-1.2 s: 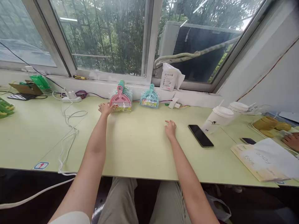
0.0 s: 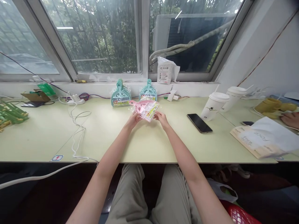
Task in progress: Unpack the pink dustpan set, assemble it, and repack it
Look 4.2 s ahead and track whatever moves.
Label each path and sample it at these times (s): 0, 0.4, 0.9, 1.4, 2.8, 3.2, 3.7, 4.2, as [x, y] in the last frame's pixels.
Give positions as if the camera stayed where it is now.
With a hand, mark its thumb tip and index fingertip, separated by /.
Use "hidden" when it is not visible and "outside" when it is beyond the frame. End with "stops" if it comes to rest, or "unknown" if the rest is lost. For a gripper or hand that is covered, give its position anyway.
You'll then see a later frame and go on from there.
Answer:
pink dustpan: [146, 110] [147, 113] [155, 111] [145, 114] [140, 118] [143, 121] stops
pink brush with white bristles: [145, 110] [146, 113] [155, 110] [146, 115] [165, 124] [168, 124] stops
colorful paper label card: [151, 111] [154, 113] [161, 113] [160, 114] [186, 116] stops
clear plastic bag: [145, 110] [143, 109] [112, 111] [111, 114] stops
left hand: [141, 114]/[142, 108] [137, 110]/[138, 112] [108, 113]/[98, 112] [141, 112]/[141, 112] [128, 113]/[130, 115] [133, 114]/[133, 116] stops
right hand: [155, 111]/[154, 113] [155, 114]/[158, 111] [161, 114]/[165, 111] [161, 114]/[161, 116] [164, 115]/[164, 117] [196, 115]/[200, 112] [189, 120]/[199, 113] [189, 119]/[198, 115]

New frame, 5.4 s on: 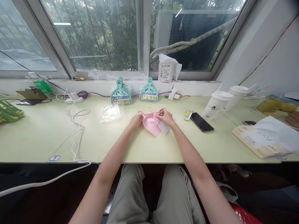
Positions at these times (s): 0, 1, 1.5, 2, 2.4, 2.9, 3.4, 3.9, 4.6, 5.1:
pink dustpan: [151, 123] [160, 123] [160, 123] [161, 124] [156, 118] [143, 112] [137, 113] [138, 112] [146, 111] [148, 110]
pink brush with white bristles: [161, 123] [161, 124] [160, 124] [160, 124] [154, 120] [142, 114] [137, 114] [138, 113] [146, 111] [148, 110]
colorful paper label card: [188, 115] [188, 115] [188, 115] [188, 115] [188, 115] [164, 112] [154, 116] [158, 118] [150, 117] [153, 115]
left hand: [142, 119]/[144, 121] [147, 122]/[152, 120] [147, 121]/[150, 121] [147, 122]/[152, 120] [155, 117]/[152, 112] [139, 112]/[138, 109] [132, 113]/[131, 108] [133, 112]/[132, 108] [146, 115]/[142, 109] [148, 116]/[146, 107]
right hand: [158, 117]/[159, 113] [154, 121]/[152, 117] [154, 121]/[151, 118] [154, 121]/[152, 116] [157, 112]/[155, 108] [167, 118]/[163, 117] [162, 119]/[156, 117] [157, 119]/[156, 117] [147, 119]/[148, 111] [152, 115]/[153, 113]

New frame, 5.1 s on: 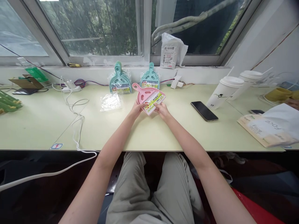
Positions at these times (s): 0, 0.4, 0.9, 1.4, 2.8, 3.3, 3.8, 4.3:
pink dustpan: [149, 98] [153, 100] [150, 103] [148, 106] [151, 95] [153, 94] [154, 95] [155, 92]
pink brush with white bristles: [149, 99] [153, 100] [150, 103] [148, 106] [150, 95] [152, 94] [153, 95] [154, 92]
colorful paper label card: [155, 103] [158, 102] [156, 105] [154, 107] [156, 100] [158, 101] [158, 100] [160, 98]
clear plastic bag: [111, 102] [109, 102] [123, 103] [127, 99] [145, 94] [150, 94] [153, 96] [155, 94]
left hand: [148, 104]/[146, 95] [121, 103]/[116, 97] [130, 103]/[132, 100] [127, 101]/[130, 99] [144, 99]/[144, 95] [150, 101]/[153, 101] [149, 101]/[150, 97] [151, 101]/[149, 96]
right hand: [153, 103]/[154, 101] [158, 103]/[160, 101] [156, 105]/[156, 103] [154, 107]/[154, 104] [156, 101]/[158, 99] [157, 100]/[160, 98] [157, 101]/[161, 98] [159, 99]/[162, 96]

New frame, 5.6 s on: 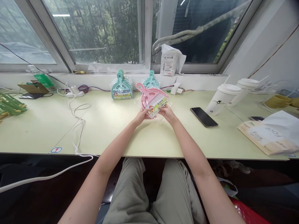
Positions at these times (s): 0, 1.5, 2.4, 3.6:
pink dustpan: [153, 100] [149, 106] [150, 105] [150, 98]
pink brush with white bristles: [154, 101] [149, 105] [150, 105] [150, 98]
colorful paper label card: [158, 108] [150, 111] [152, 111] [150, 104]
clear plastic bag: [154, 102] [149, 108] [150, 107] [150, 100]
left hand: [152, 110]/[153, 105] [143, 110]/[146, 109] [144, 111]/[147, 110] [140, 105]/[140, 103]

